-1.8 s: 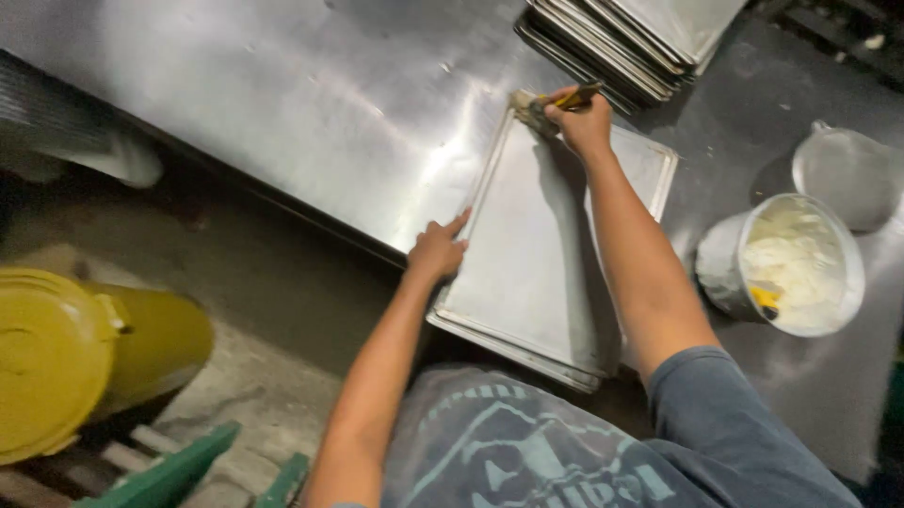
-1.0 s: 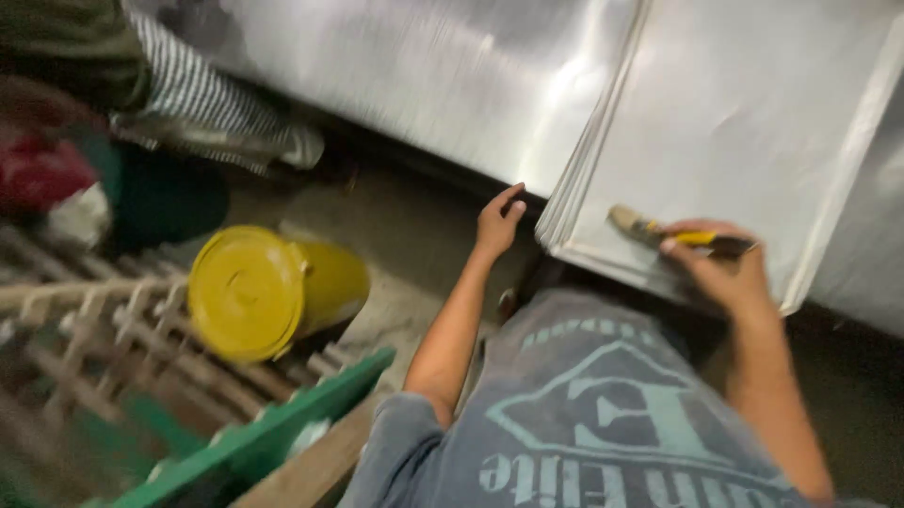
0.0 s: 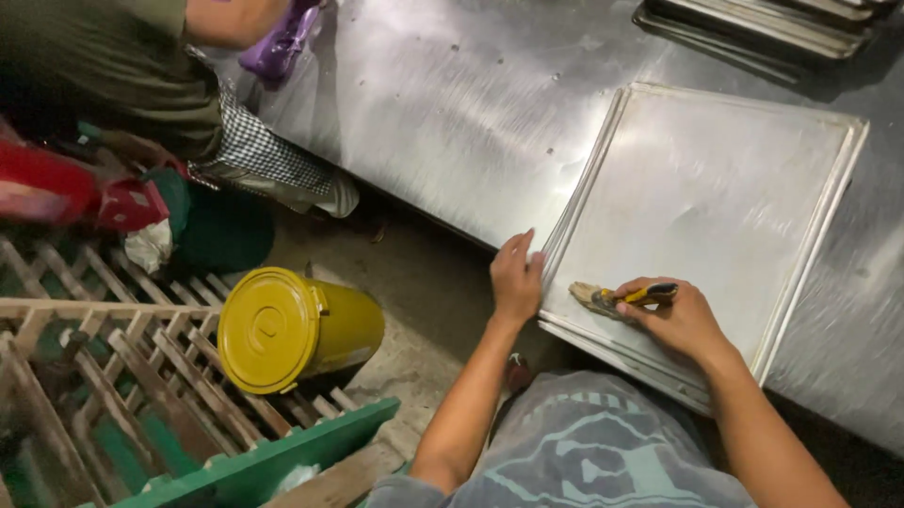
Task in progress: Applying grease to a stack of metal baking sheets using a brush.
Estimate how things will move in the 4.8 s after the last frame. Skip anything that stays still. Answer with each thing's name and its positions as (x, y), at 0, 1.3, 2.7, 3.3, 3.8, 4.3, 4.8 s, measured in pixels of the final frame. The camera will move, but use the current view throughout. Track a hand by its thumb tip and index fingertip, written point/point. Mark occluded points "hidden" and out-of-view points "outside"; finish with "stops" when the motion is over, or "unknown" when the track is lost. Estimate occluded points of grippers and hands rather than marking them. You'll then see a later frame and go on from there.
yellow-handled grease brush: (621, 298) (624, 288) (644, 319) (778, 159) (701, 286) (660, 225) (715, 117)
left hand: (536, 259)/(530, 237) (548, 322)/(538, 262) (551, 319)/(536, 261) (553, 326)/(539, 270) (563, 320)/(548, 263) (559, 318)/(547, 258) (563, 324)/(549, 267)
right hand: (621, 311)/(622, 296) (620, 306)/(618, 288) (642, 333)/(642, 321) (792, 159)/(797, 160) (694, 298)/(698, 287) (657, 236)/(657, 223) (709, 125)/(716, 122)

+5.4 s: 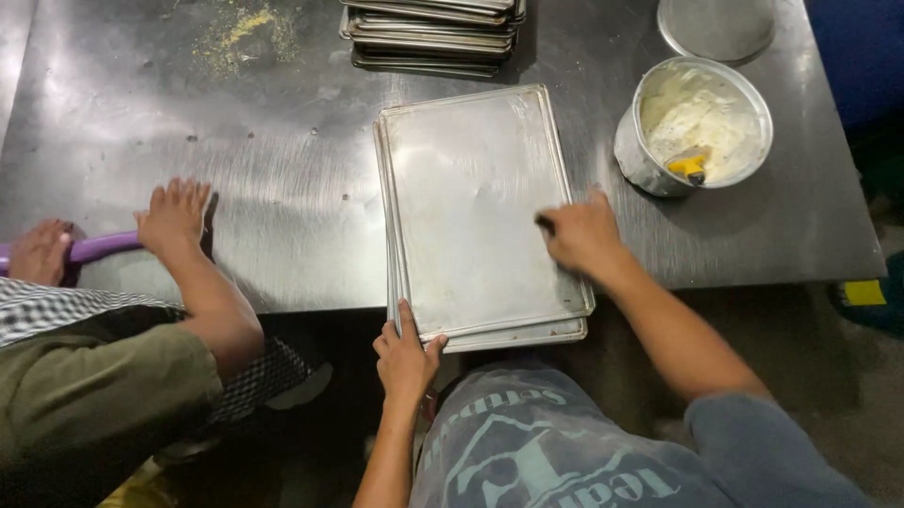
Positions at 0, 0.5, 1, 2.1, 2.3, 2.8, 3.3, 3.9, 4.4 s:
yellow-handled grease brush: (547, 223) (482, 327) (467, 313) (535, 142) (550, 236) (443, 328) (444, 261) (464, 84) (546, 221)
left hand: (443, 339)/(400, 301) (434, 340)/(402, 300) (435, 351)/(411, 307) (426, 334)/(401, 294) (424, 328)/(398, 289) (423, 331)/(409, 289) (412, 345)/(396, 309) (415, 330)/(400, 294) (412, 336)/(395, 300)
right hand: (545, 231)/(537, 219) (488, 341)/(489, 330) (472, 327)/(461, 315) (541, 150)/(535, 150) (546, 253)/(538, 237) (443, 343)/(444, 334) (448, 277)/(439, 267) (463, 92)/(462, 84) (556, 243)/(547, 234)

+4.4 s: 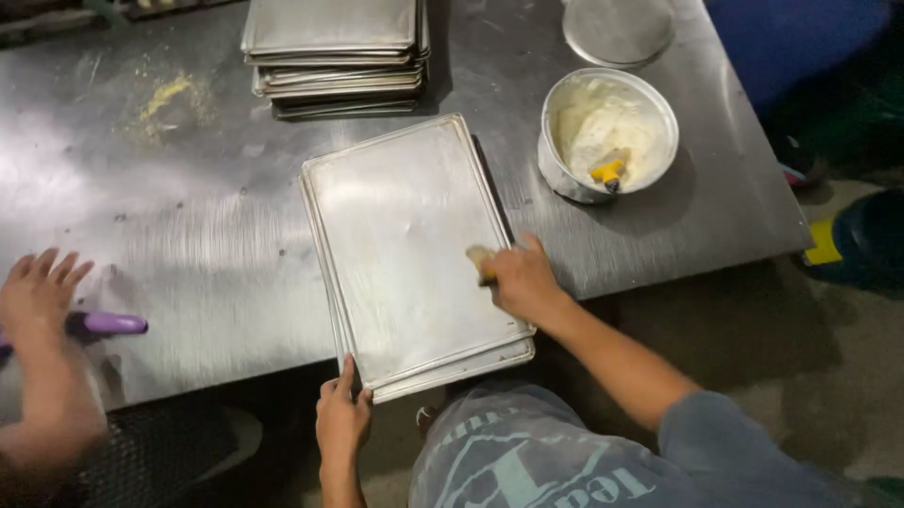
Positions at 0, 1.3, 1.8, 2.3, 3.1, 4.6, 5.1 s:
yellow-handled grease brush: (484, 267) (451, 351) (423, 287) (386, 240) (404, 208) (433, 225) (444, 246)
left hand: (368, 392)/(348, 357) (391, 379)/(372, 340) (399, 357)/(376, 324) (394, 359)/(375, 328) (393, 361)/(374, 330) (407, 359)/(382, 331) (416, 350)/(387, 328)
right hand: (496, 287)/(486, 279) (459, 362)/(452, 351) (429, 296)/(418, 287) (393, 249)/(384, 240) (404, 217)/(399, 207) (433, 234)/(425, 222) (450, 254)/(444, 248)

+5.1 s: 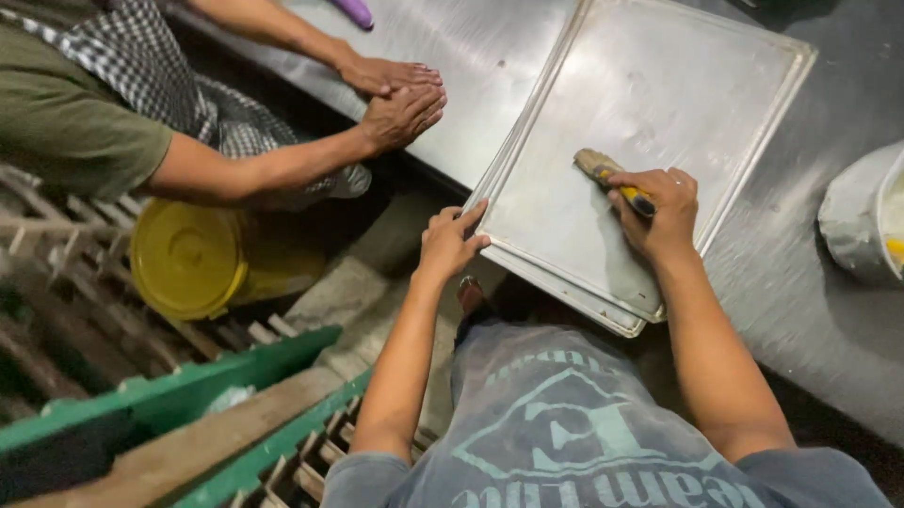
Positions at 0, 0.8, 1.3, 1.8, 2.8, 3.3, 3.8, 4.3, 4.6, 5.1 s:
yellow-handled grease brush: (616, 182) (634, 180) (616, 212) (640, 210) (556, 154) (639, 4) (619, 136) (599, 273) (514, 233) (613, 254)
left hand: (488, 242)/(484, 202) (499, 233)/(494, 198) (513, 239)/(510, 203) (523, 247)/(523, 214) (481, 221)/(479, 192) (488, 233)/(485, 198) (482, 230)/(475, 193) (480, 231)/(475, 196) (474, 233)/(477, 198) (422, 250)/(422, 227)
right hand: (612, 195)/(614, 184) (626, 192)/(632, 179) (608, 219)/(614, 207) (633, 217)/(639, 211) (552, 162)/(558, 152) outside unknown

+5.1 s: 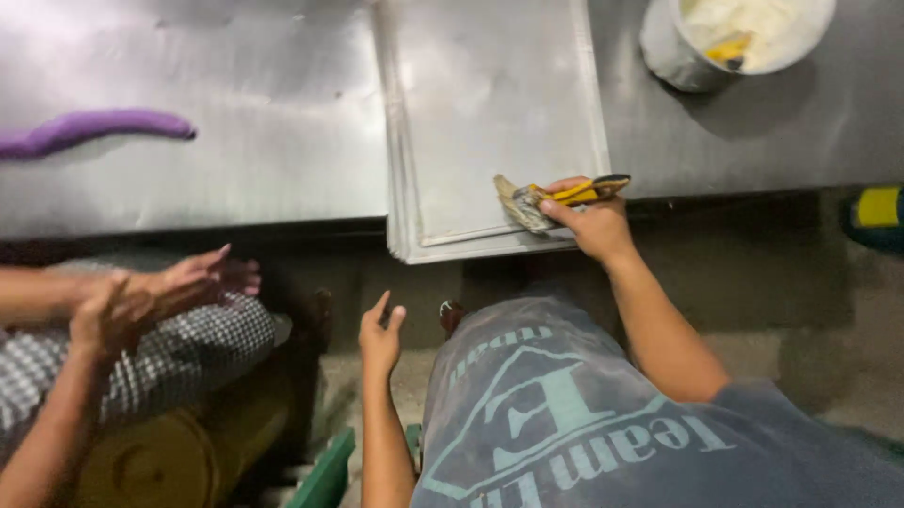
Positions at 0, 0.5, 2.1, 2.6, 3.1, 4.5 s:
yellow-handled grease brush: (557, 198) (602, 190) (789, 70) (690, 31) (651, 87) (452, 62)
left hand: (403, 309)/(388, 291) (383, 244)/(386, 226) (471, 362)/(477, 369) (450, 365)/(449, 363) (417, 325)/(411, 316) (441, 254)/(434, 252)
right hand: (548, 206)/(555, 193) (597, 191)/(599, 184) (779, 82)/(796, 64) (686, 28)/(702, 9) (649, 106)/(654, 89) (469, 55)/(468, 53)

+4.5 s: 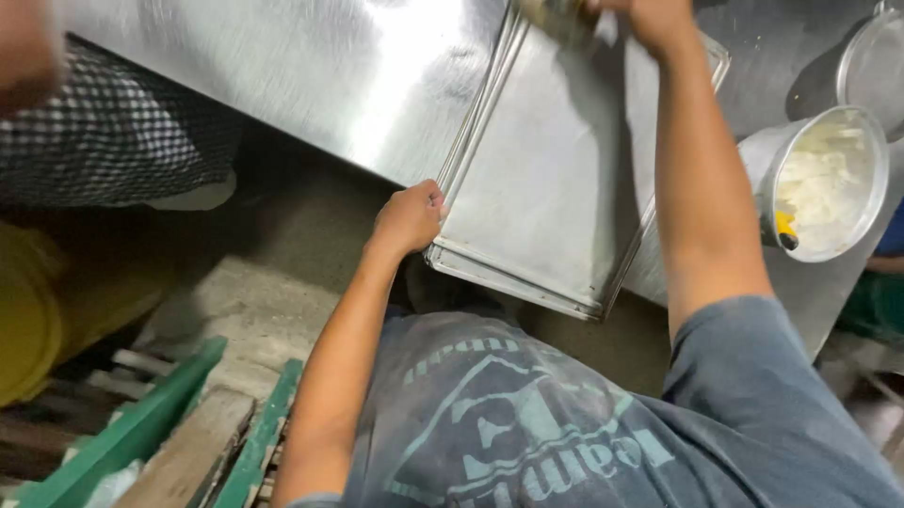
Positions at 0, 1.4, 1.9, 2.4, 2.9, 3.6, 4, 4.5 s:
yellow-handled grease brush: (571, 11) (705, 202) (666, 247) (675, 260) (645, 121) (549, 222) (652, 16) (546, 157)
left hand: (445, 209)/(437, 203) (453, 210)/(443, 204) (436, 209)/(436, 193) (438, 207)/(437, 191) (451, 210)/(448, 192) (455, 207)/(452, 187) (445, 199)/(442, 180) (451, 198)/(446, 180)
right hand: (592, 15)/(592, 12) (699, 196)/(718, 195) (661, 245)/(672, 238) (662, 261)/(676, 256) (633, 134)/(639, 120) (553, 232)/(551, 220) (641, 21)/(649, 7) (550, 161)/(551, 145)

